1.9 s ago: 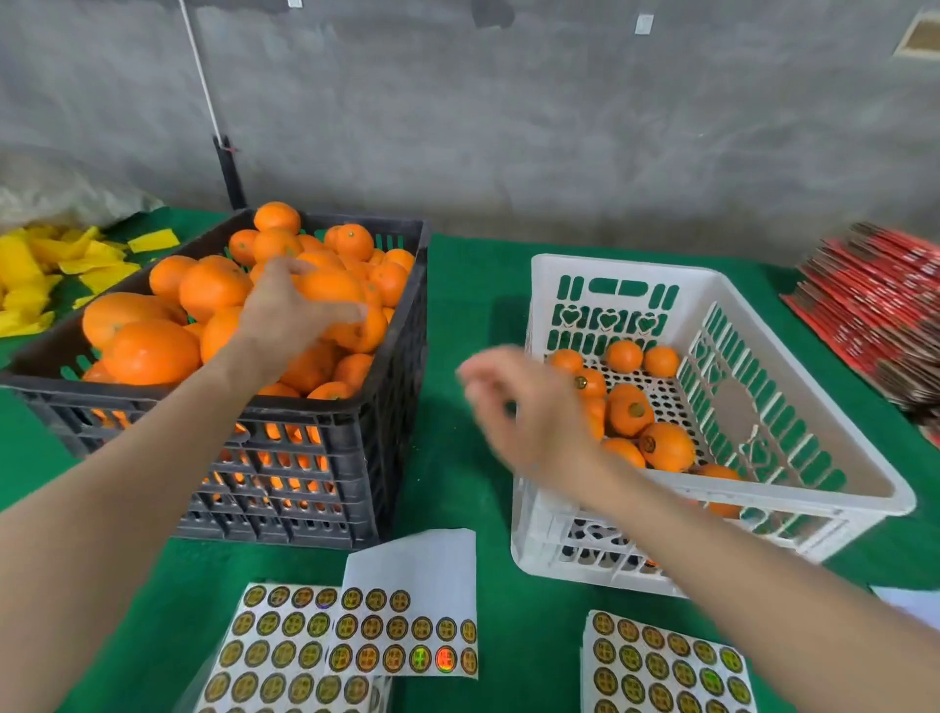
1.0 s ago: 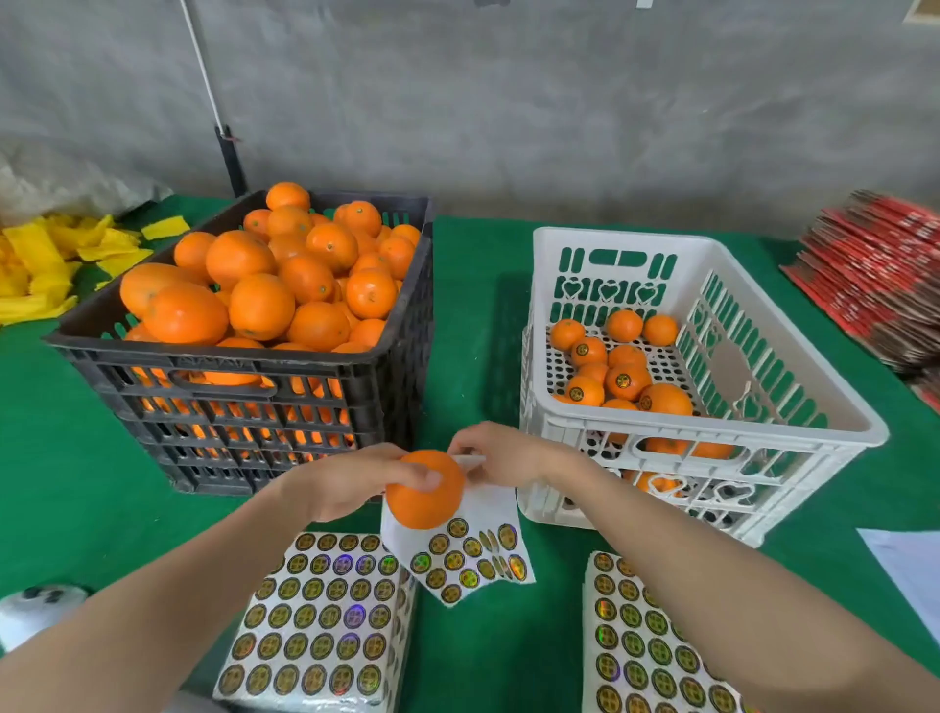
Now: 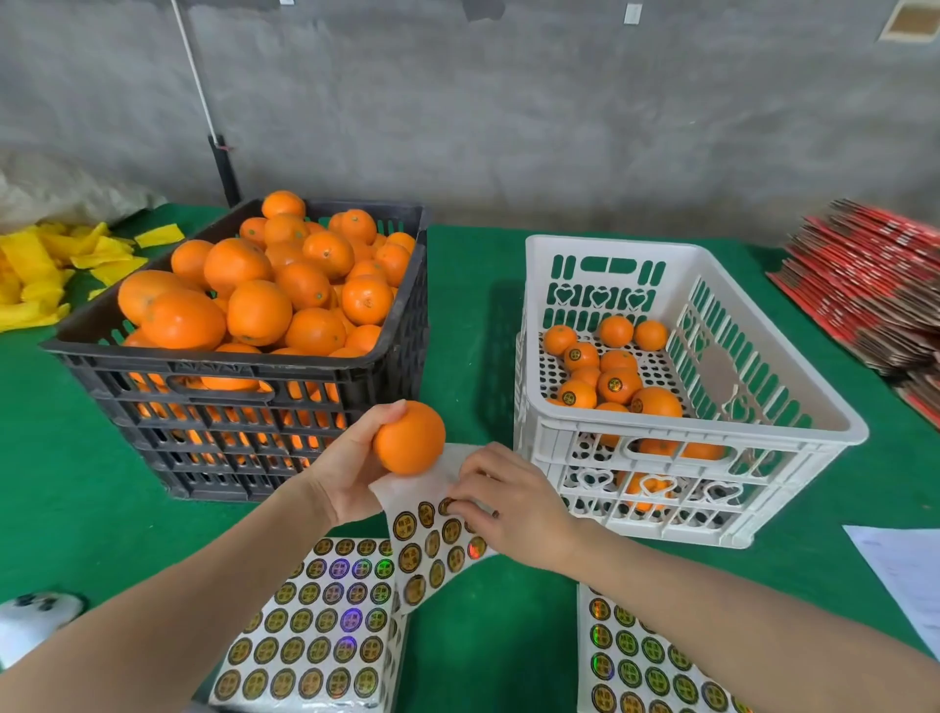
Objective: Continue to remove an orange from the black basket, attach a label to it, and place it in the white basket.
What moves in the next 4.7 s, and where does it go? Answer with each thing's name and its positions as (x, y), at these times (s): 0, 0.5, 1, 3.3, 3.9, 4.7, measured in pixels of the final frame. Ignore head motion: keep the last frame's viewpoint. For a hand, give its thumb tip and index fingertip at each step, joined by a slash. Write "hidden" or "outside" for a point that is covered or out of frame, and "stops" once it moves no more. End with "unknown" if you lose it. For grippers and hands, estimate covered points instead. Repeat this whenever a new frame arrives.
sticker sheet: (433, 522) (453, 581) (448, 572) (448, 572) (451, 573) (455, 520)
orange: (408, 438) (432, 531) (444, 454) hidden hidden hidden
orange: (366, 298) (366, 298) (366, 298) (369, 294) (402, 304) (410, 445)
round gold sticker: (448, 506) (483, 477) (476, 466) hidden hidden hidden
left hand: (417, 424)/(450, 439) (451, 554)/(446, 504) (452, 506)/(455, 434) (382, 311)/(354, 270) (443, 352)/(421, 305) (425, 445)/(442, 441)
right hand: (451, 497)/(457, 494) (490, 467)/(486, 474) (474, 457)/(477, 461) (443, 356)/(422, 330) (432, 514)/(438, 512) (433, 481)/(439, 477)

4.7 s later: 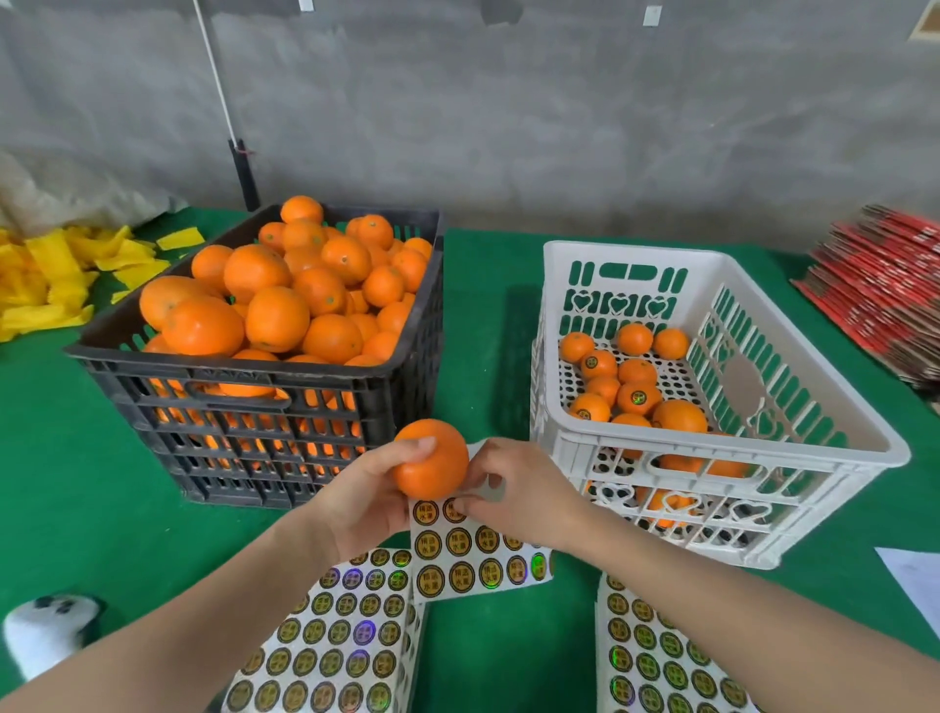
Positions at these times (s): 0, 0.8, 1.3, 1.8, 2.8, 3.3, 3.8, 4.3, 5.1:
sticker sheet: (473, 537) (476, 533) (474, 532) (480, 503) (480, 510) (473, 486) (464, 454) (461, 405) (459, 478)
orange: (429, 459) (430, 455) (434, 453) (447, 463) (456, 465) (577, 312) hidden hidden hidden
round gold sticker: (455, 509) (467, 512) (470, 510) (477, 461) (471, 464) hidden hidden hidden hidden
round gold sticker: hidden hidden hidden hidden hidden hidden (414, 484) (441, 431) (443, 322)
left hand: (445, 460)/(460, 452) (438, 427)/(470, 461) (449, 443)/(474, 452) (458, 529)/(474, 435) (466, 533)/(481, 419) (453, 482)/(460, 427) (454, 456)/(413, 366) (430, 397)/(460, 404) (426, 438)/(458, 450)
right hand: (451, 494)/(456, 489) (469, 503)/(471, 498) (479, 499)/(480, 503) (477, 456)/(476, 455) (462, 454)/(483, 387) (558, 312)/(581, 294) (529, 307)/(534, 318) (447, 428)/(443, 411) (446, 408)/(441, 316)

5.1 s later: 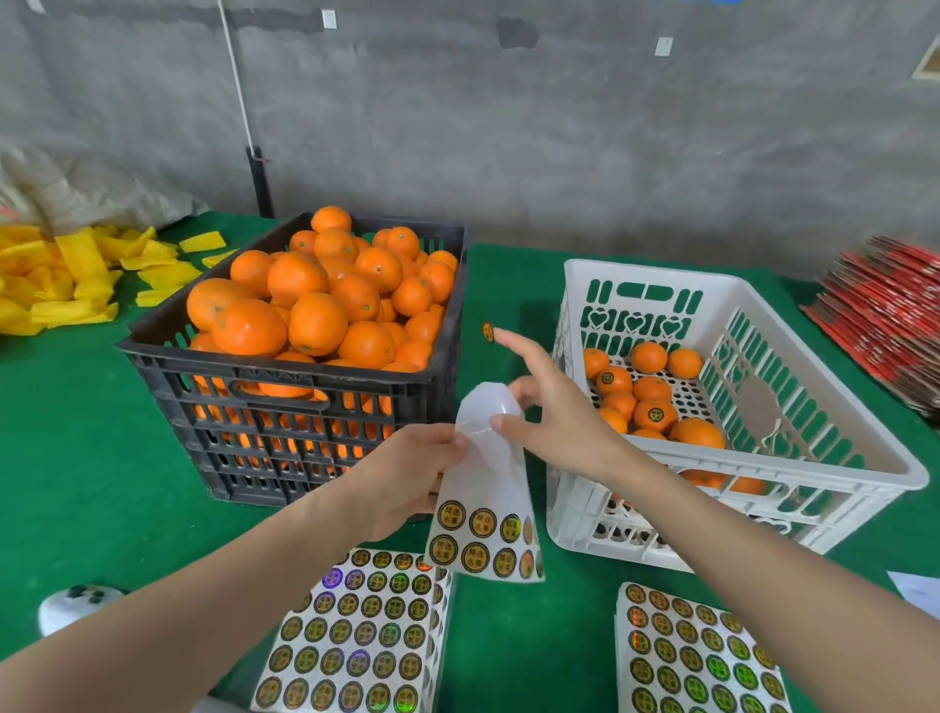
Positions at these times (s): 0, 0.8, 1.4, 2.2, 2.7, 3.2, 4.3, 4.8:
sticker sheet: (488, 485) (580, 611) (580, 611) (580, 611) (580, 611) (580, 611) (580, 611) (590, 641)
orange: (317, 323) (329, 259) (513, 373) (517, 407) (523, 405) (555, 386) (710, 380) hidden
orange: (355, 297) (355, 297) (355, 297) (355, 297) (355, 297) (355, 297) (361, 297) (478, 332)
round gold sticker: (488, 332) (496, 439) (558, 374) (535, 409) (534, 404) (561, 396) (714, 378) hidden
left hand: (466, 443)/(496, 456) (358, 266)/(324, 227) (516, 345)/(533, 350) (516, 352)/(540, 405) (521, 356)/(544, 408) (551, 327)/(572, 404) (385, 353)/(375, 311) (521, 377)/(490, 310)
right hand: (487, 415)/(485, 327) (510, 481)/(495, 440) (567, 364)/(567, 370) (538, 398)/(542, 406) (541, 395)/(543, 399) (527, 409)/(543, 327) (522, 351)/(510, 331) (537, 546)/(513, 529)

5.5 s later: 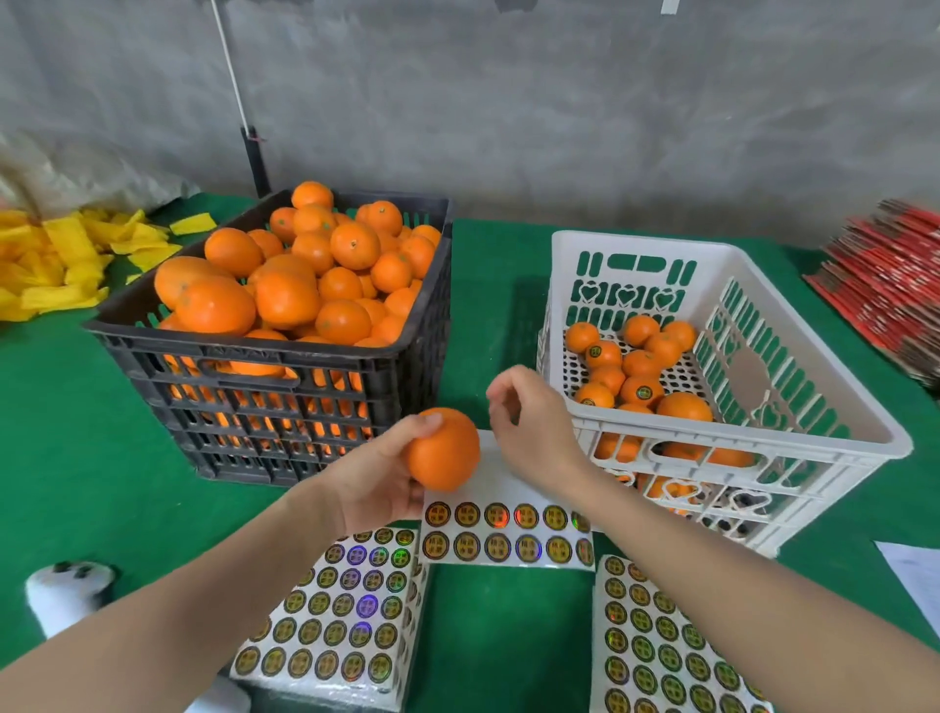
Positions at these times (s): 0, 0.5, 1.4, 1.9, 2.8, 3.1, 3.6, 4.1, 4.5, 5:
sticker sheet: (502, 507) (477, 469) (478, 472) (480, 495) (476, 511) (476, 527) (446, 471) (462, 434) (451, 428) (440, 467)
orange: (441, 448) (429, 420) (430, 424) (424, 424) (439, 429) (445, 438) (598, 313) hidden hidden hidden
round gold sticker: (438, 513) (444, 487) (451, 489) (474, 429) (456, 433) (456, 439) (609, 306) hidden hidden hidden
round gold sticker: hidden hidden hidden hidden hidden hidden hidden (441, 468) (461, 457) (450, 481)
left hand: (451, 437)/(466, 435) (435, 388)/(456, 427) (433, 387)/(465, 442) (426, 386)/(456, 443) (450, 400)/(467, 434) (446, 399)/(471, 446) (435, 479)/(439, 450) (447, 451)/(454, 429) (448, 427)/(460, 425) (444, 447)/(449, 445)
right hand: (494, 404)/(487, 400) (439, 476)/(447, 470) (450, 483)/(453, 478) (480, 428)/(471, 430) (448, 427)/(460, 394) (464, 395)/(460, 374) (569, 320)/(599, 283) (578, 325)/(576, 308) (457, 454)/(463, 442) (446, 478)/(447, 473)

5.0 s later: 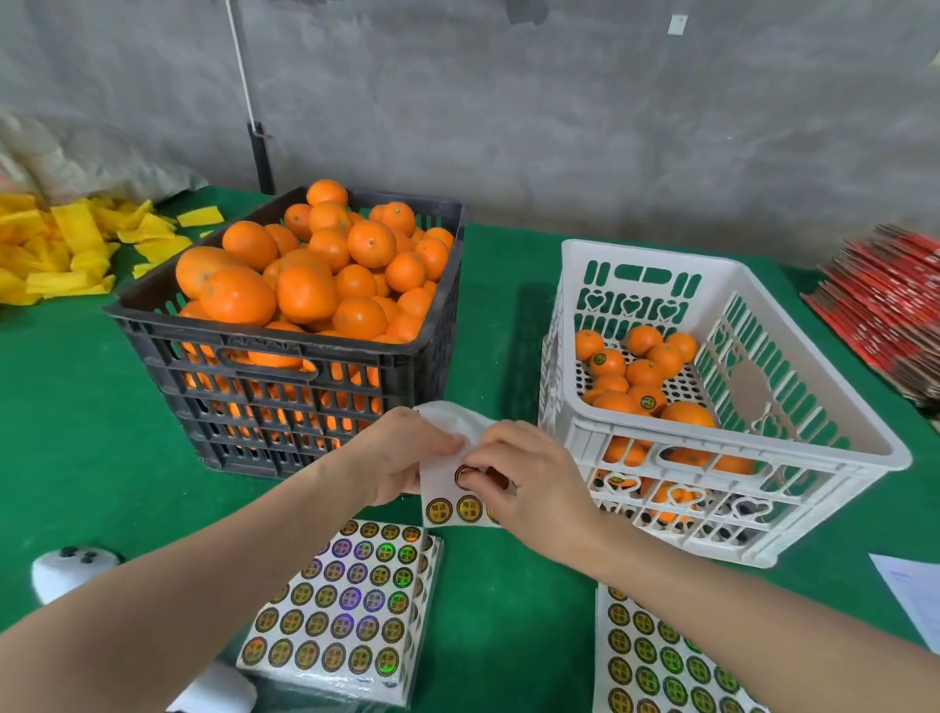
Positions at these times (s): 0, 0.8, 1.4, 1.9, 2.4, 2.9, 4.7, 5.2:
sticker sheet: (455, 463) (503, 486) (539, 522) (539, 522) (539, 522) (539, 522) (542, 527) (498, 516)
orange: (307, 291) (307, 291) (309, 294) (424, 286) (491, 369) (503, 383) hidden hidden
orange: (303, 260) (303, 260) (303, 260) (303, 260) (303, 260) (303, 260) (361, 282) (476, 407)
round gold sticker: (467, 476) (487, 379) (489, 359) (492, 334) (513, 374) (521, 380) hidden hidden
left hand: (460, 444)/(463, 442) (463, 474)/(456, 494) (309, 319)/(312, 261) (420, 248)/(438, 256) (487, 310)/(518, 361) (515, 330)/(529, 380) (376, 309)/(349, 262) (480, 417)/(496, 405)
right hand: (464, 472)/(465, 468) (476, 446)/(488, 379) (494, 398)/(493, 346) (497, 338)/(495, 331) (515, 367)/(518, 372) (526, 369)/(528, 379) (490, 493)/(476, 429) (500, 434)/(499, 424)

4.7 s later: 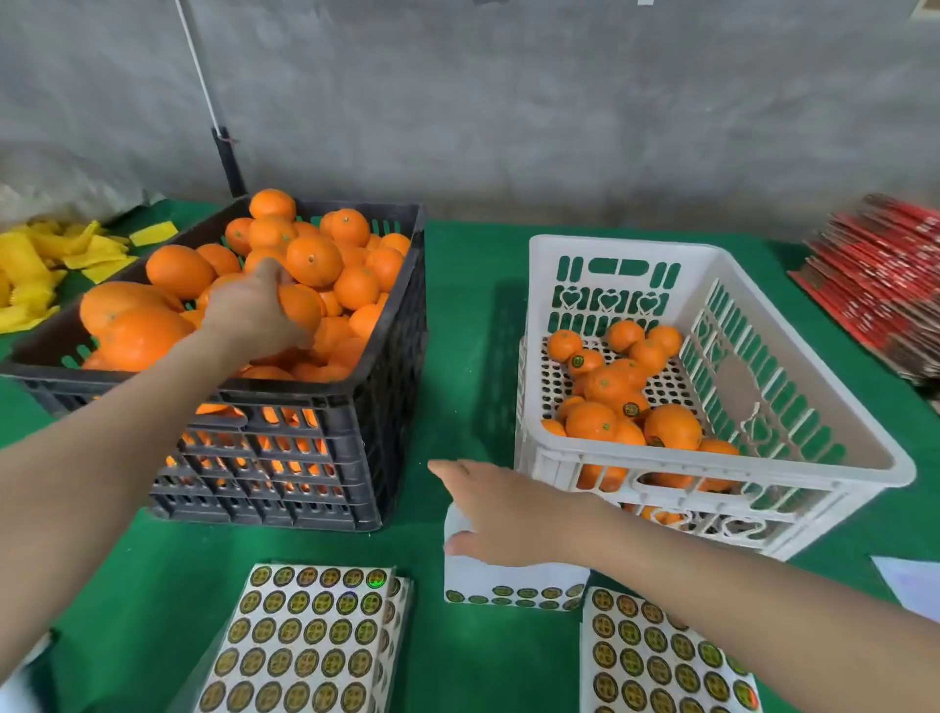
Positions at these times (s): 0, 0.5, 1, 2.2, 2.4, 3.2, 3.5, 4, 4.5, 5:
sticker sheet: (511, 570) (448, 581) (451, 573) (413, 545) (422, 546) (466, 553) (465, 562) (441, 543) (454, 565) (448, 482)
orange: (294, 309) (379, 496) (382, 555) (363, 526) (373, 514) (392, 511) (381, 540) (382, 534) (390, 549) (509, 350)
round gold sticker: hidden (429, 609) (437, 596) (437, 540) (431, 533) (455, 461) (448, 470) (428, 505) (423, 531) (536, 321)
left hand: (315, 337)/(281, 286) (380, 508)/(435, 455) (375, 565)/(436, 514) (380, 505)/(427, 466) (387, 474)/(423, 470) (386, 452)/(457, 507) (409, 541)/(462, 503) (426, 552)/(469, 480) (422, 569)/(475, 503) (431, 462)/(449, 465)
right hand: (448, 541)/(433, 465) (451, 478)/(450, 465) (450, 436)/(449, 415) (434, 534)/(438, 535) (442, 529)/(441, 539) (456, 455)/(446, 467) (447, 463)/(440, 482) (432, 484)/(429, 509) (411, 509)/(432, 447) (480, 346)/(514, 284)

